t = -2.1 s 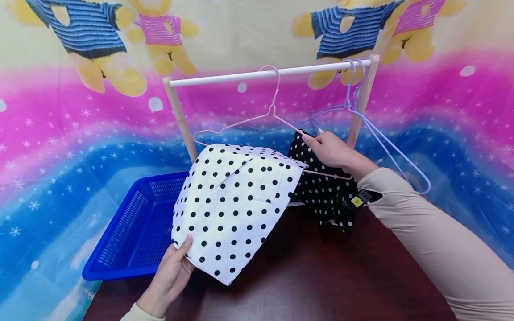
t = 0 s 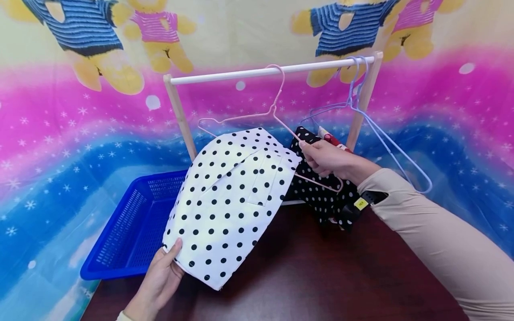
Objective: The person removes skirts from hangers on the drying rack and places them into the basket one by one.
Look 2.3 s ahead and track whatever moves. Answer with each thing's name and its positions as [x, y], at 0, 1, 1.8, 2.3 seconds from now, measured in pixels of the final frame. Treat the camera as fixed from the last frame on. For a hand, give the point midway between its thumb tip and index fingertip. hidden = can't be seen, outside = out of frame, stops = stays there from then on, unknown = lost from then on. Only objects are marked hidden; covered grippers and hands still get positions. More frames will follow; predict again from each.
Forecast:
white skirt with black polka dots: [228, 205] [226, 204] [213, 236] [211, 235]
pink wire hanger: [273, 112] [275, 112] [288, 111] [288, 110]
left hand: [185, 237] [179, 228] [174, 226] [173, 222]
right hand: [309, 151] [312, 152] [320, 151] [315, 152]

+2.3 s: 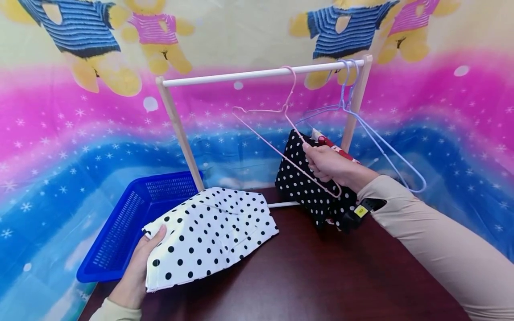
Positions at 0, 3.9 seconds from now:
white skirt with black polka dots: [209, 237] [116, 187]
pink wire hanger: [285, 112] [256, 115]
left hand: [170, 224] [86, 165]
right hand: [313, 153] [281, 156]

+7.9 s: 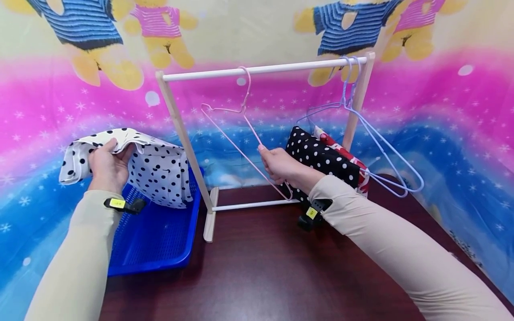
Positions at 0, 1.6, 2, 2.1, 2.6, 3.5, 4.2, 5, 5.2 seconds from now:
white skirt with black polka dots: [145, 160] hidden [130, 214] [134, 216] [148, 212] [162, 207] [164, 221] [167, 220] [170, 221]

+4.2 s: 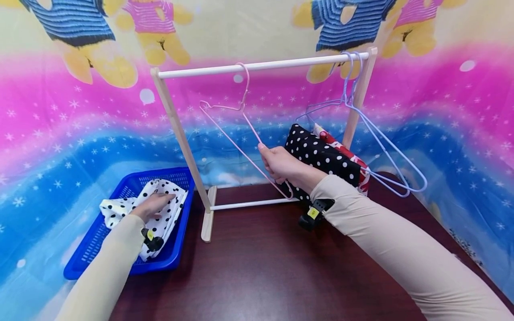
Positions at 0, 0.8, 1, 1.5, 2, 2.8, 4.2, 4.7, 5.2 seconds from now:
white skirt with black polka dots: [161, 221] [164, 220] [167, 221] [163, 206] stops
pink wire hanger: [242, 111] [241, 111] [241, 111] [239, 111] [236, 112] [231, 113] [215, 116] [210, 116] [201, 118]
left hand: [171, 195] [169, 224] [172, 226] [177, 224] [181, 223] [183, 225] [182, 224] stops
right hand: [266, 155] [265, 155] [264, 155] [262, 155] [258, 156] [253, 158] [236, 161] [231, 161] [222, 161]

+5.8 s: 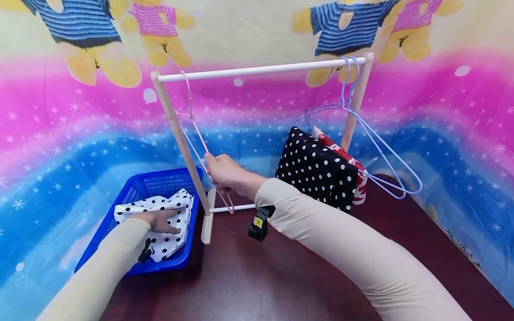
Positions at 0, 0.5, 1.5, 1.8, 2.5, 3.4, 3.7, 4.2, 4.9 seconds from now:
white skirt with black polka dots: [165, 236] [154, 215] stops
pink wire hanger: [193, 120] [184, 122] [183, 126] [184, 125] [189, 124] stops
left hand: [180, 223] [179, 221] [180, 215] [183, 211] [194, 213] [202, 210] [201, 211] [207, 216] [229, 228]
right hand: [209, 165] [199, 166] [195, 174] [196, 173] [203, 167] [235, 161] [241, 169] [255, 187] [276, 202]

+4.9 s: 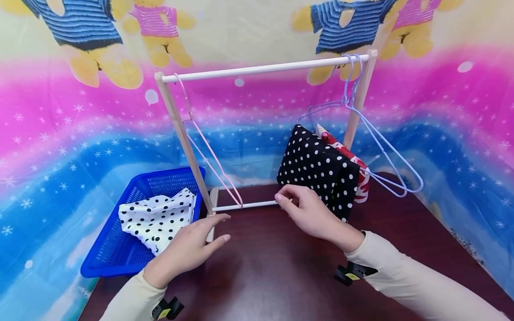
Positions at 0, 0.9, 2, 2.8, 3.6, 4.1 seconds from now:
left hand: [232, 227] [260, 231] [285, 225] [291, 210] stops
right hand: [279, 200] [298, 203] [327, 184] [368, 145] [378, 130] [373, 129]

